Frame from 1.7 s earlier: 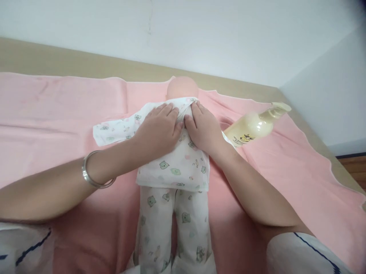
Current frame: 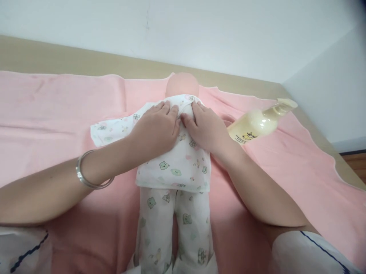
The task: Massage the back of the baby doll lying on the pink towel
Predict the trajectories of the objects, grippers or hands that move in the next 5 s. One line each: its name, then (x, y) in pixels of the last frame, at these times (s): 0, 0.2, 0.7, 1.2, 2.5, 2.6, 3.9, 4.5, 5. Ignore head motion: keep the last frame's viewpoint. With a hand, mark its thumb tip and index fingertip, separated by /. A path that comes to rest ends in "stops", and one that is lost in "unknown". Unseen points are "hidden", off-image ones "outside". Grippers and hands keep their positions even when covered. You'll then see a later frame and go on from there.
right hand: (185, 112)/(188, 111) (182, 119)/(186, 110) (179, 125)/(183, 106) unknown

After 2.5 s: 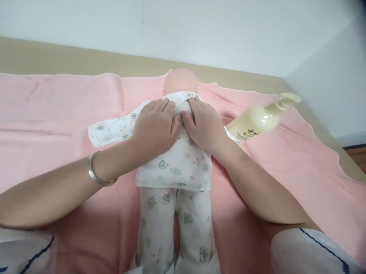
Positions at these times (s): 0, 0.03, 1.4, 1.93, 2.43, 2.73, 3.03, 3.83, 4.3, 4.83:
left hand: (176, 116)/(176, 109) (176, 116)/(176, 110) (175, 115)/(174, 109) (175, 114)/(172, 109) (179, 117)/(176, 106) (174, 106)/(173, 111) (178, 117)/(176, 106) (178, 118)/(174, 105) (175, 113)/(175, 117) (177, 116)/(174, 105)
right hand: (184, 111)/(183, 106) (184, 110)/(183, 108) (181, 121)/(182, 114) (181, 120)/(183, 105) (184, 107)/(183, 105) (183, 120)/(182, 107) (186, 109)/(184, 110) (187, 108)/(184, 106) (180, 125)/(179, 108) (184, 111)/(184, 105)

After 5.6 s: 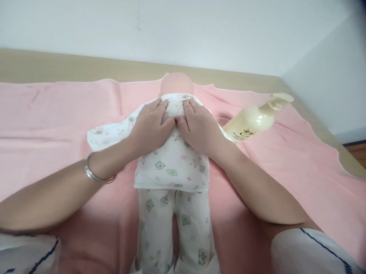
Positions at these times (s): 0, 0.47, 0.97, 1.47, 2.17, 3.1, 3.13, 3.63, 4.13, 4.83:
left hand: (172, 117)/(170, 103) (170, 117)/(166, 102) (175, 130)/(175, 113) (171, 116)/(169, 110) (168, 111)/(176, 113) (174, 118)/(172, 105) (173, 116)/(171, 103) (176, 124)/(173, 109) (169, 113)/(167, 105) (167, 112)/(171, 114)
right hand: (178, 116)/(183, 102) (177, 123)/(181, 107) (180, 114)/(186, 103) (177, 119)/(179, 106) (169, 133)/(169, 112) (181, 112)/(183, 119) (180, 113)/(183, 120) (181, 110)/(183, 115) (175, 124)/(179, 109) (171, 134)/(176, 114)

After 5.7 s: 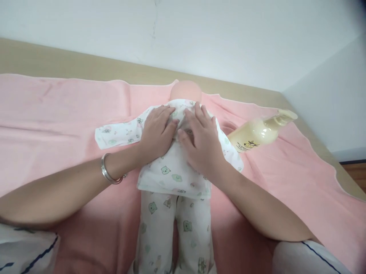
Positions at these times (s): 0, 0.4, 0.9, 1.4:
right hand: (185, 130)/(184, 110) (186, 130)/(178, 113) (189, 132)/(178, 107) (193, 138)/(184, 108)

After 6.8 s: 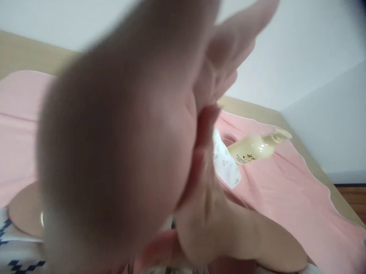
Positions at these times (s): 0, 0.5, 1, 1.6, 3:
baby doll in white patterned pajamas: (223, 161) (223, 161) (223, 161) (223, 161) (182, 167)

